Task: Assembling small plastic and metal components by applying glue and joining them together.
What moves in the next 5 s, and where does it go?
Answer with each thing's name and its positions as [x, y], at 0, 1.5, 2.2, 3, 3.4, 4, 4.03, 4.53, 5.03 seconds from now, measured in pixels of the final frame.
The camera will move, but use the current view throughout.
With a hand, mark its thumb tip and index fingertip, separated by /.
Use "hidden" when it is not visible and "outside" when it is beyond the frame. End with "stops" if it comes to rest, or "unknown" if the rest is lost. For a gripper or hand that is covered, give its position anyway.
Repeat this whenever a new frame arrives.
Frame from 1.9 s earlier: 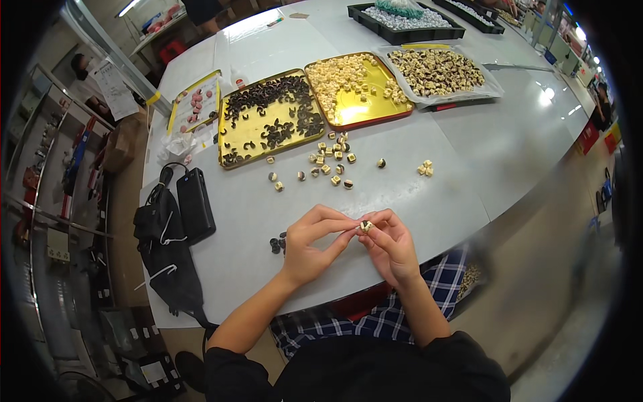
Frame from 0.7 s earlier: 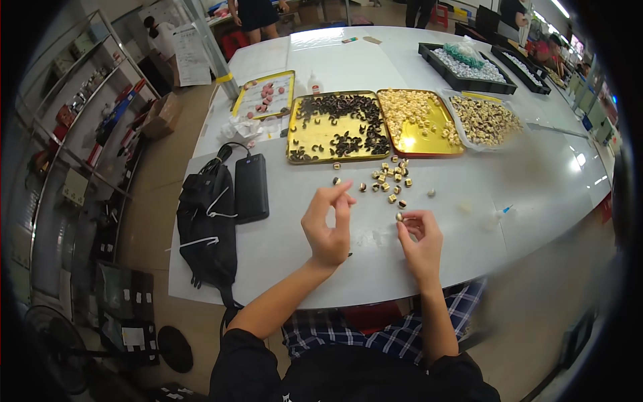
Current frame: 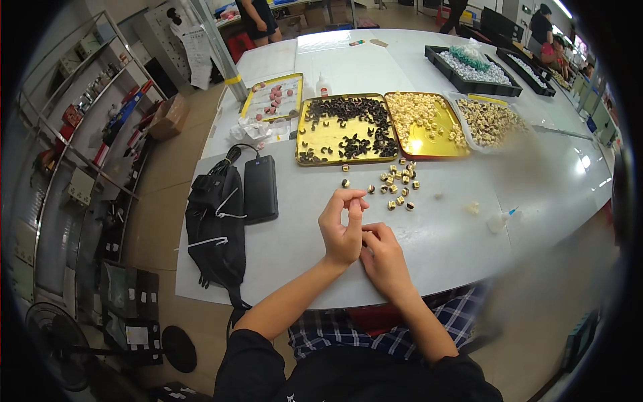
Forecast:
glue bottle with blue needle tip: [497, 222] [497, 222] [497, 222] [494, 224] [468, 232] [471, 243] [471, 243] [469, 243] [465, 251]
dark C-shaped clip: hidden hidden hidden [405, 235] [402, 232] [412, 252] [412, 252] [406, 243] [413, 244]
left hand: [354, 200]/[361, 195] [392, 239]/[394, 228] [389, 235]/[391, 224] [403, 242]/[406, 230] [402, 239]/[406, 228] [410, 259]/[415, 245] [410, 259]/[415, 245] [404, 252]/[407, 236] [410, 256]/[416, 238]
right hand: [363, 251]/[360, 237] [410, 244]/[415, 237] [485, 224]/[514, 223] [495, 219]/[498, 207] [471, 228]/[466, 221] [486, 239]/[472, 235] [486, 239]/[473, 236] [483, 240]/[469, 237] [478, 246]/[466, 240]

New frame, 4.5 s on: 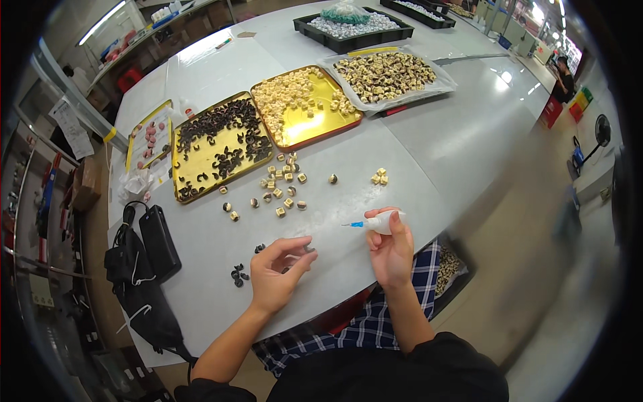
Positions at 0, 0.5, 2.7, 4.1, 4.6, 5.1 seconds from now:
glue bottle with blue needle tip: [384, 222] [380, 234] [373, 241] [375, 237] [386, 228] [391, 225]
dark C-shaped clip: [309, 248] [315, 249] hidden [322, 246] stops
right hand: [400, 213]/[382, 214] [394, 225]/[379, 221] [383, 236]/[372, 229] [386, 229]/[373, 227] [398, 226]/[386, 213] [413, 219]/[392, 208]

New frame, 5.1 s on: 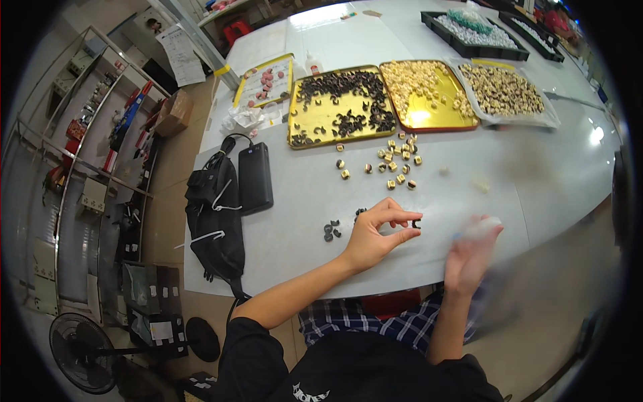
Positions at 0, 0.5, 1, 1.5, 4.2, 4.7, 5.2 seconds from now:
glue bottle with blue needle tip: [481, 229] [478, 227] [476, 232] [473, 235] stops
right hand: [500, 231]/[485, 214] [497, 231]/[479, 218] [495, 239]/[477, 222] [492, 240]/[478, 224] [480, 239]/[469, 229] stops

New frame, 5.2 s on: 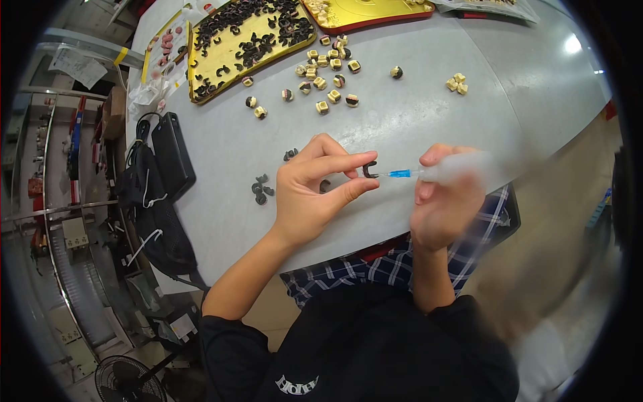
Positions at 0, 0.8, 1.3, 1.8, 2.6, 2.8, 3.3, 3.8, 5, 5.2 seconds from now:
glue bottle with blue needle tip: [456, 169] [485, 149] [458, 135] stops
dark C-shaped clip: [369, 170] [367, 185] [361, 178] [369, 177] [377, 202] [381, 207] [384, 213] [395, 212] [387, 236] [387, 205]
cream plastic bead core: hidden hidden [463, 87] [462, 87] [423, 206] [400, 207] [393, 214] [400, 218] [392, 238] [393, 205]
left hand: [370, 190]/[371, 157] [370, 206]/[373, 170] [365, 200]/[364, 166] [368, 193]/[371, 161] [375, 220]/[383, 187] [378, 227]/[388, 193] [378, 233]/[388, 199] [384, 236]/[393, 202] [371, 235]/[391, 224] [372, 219]/[384, 196]
right hand: [477, 172]/[452, 150] [504, 151]/[486, 135] [455, 146]/[467, 123] [469, 100]/[471, 87] [424, 211]/[430, 193] [406, 211]/[410, 185] [397, 219]/[400, 186] [405, 226]/[403, 172] [394, 249]/[400, 190] [399, 212]/[394, 171]

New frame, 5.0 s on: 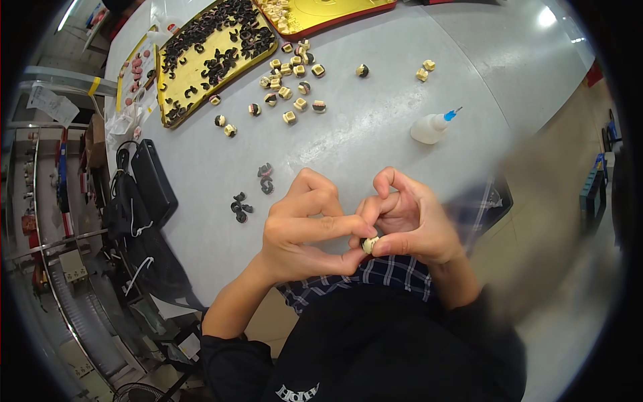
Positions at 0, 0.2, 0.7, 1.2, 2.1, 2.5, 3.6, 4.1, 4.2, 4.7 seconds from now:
glue bottle with blue needle tip: [429, 129] [429, 129] [429, 129] [429, 129] [429, 129] [433, 126] [437, 141] [433, 143] [432, 145] [434, 167]
dark C-shaped clip: [366, 244] [363, 212] [362, 225] [363, 228] [237, 121] stops
cream plastic bead core: [371, 245] [369, 212] [368, 226] [367, 232] [236, 120] stops
dark C-shaped clip: hidden hidden hidden hidden [305, 194] [307, 206] hidden [318, 171] [318, 171] [327, 185]
left hand: [353, 242]/[370, 230] [353, 226]/[360, 202] [350, 233]/[357, 209] [354, 235]/[365, 218] [286, 179]/[281, 159] [313, 212]/[309, 201] [326, 179]/[330, 166] [326, 181]/[302, 152] [327, 180]/[295, 157] [338, 193]/[285, 181]
right hand: [377, 255]/[377, 194] [377, 218]/[369, 175] [374, 228]/[376, 176] [371, 242]/[383, 186] [438, 136]/[462, 111] [424, 131]/[434, 106] [444, 141]/[439, 101] [441, 142]/[434, 125] [441, 145]/[435, 127] [458, 163]/[432, 146]

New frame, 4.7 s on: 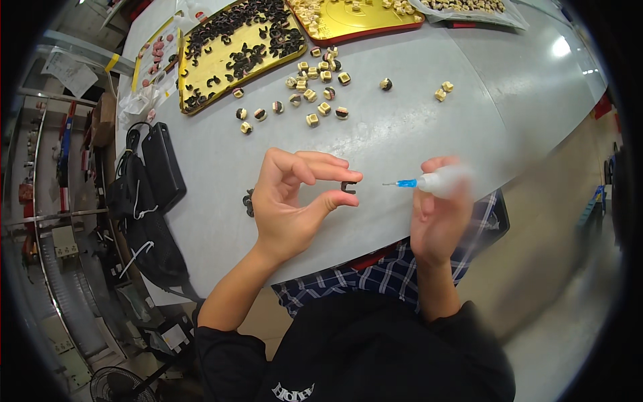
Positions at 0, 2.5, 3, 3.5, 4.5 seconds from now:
glue bottle with blue needle tip: [446, 181] [436, 189] [437, 190] [437, 190] [441, 195]
dark C-shaped clip: [348, 187] [356, 189] [359, 192] hidden [356, 198]
right hand: [469, 179]/[445, 162] [448, 189]/[434, 175] [449, 192]/[435, 175] [450, 190]/[437, 173] [457, 195]/[437, 180]

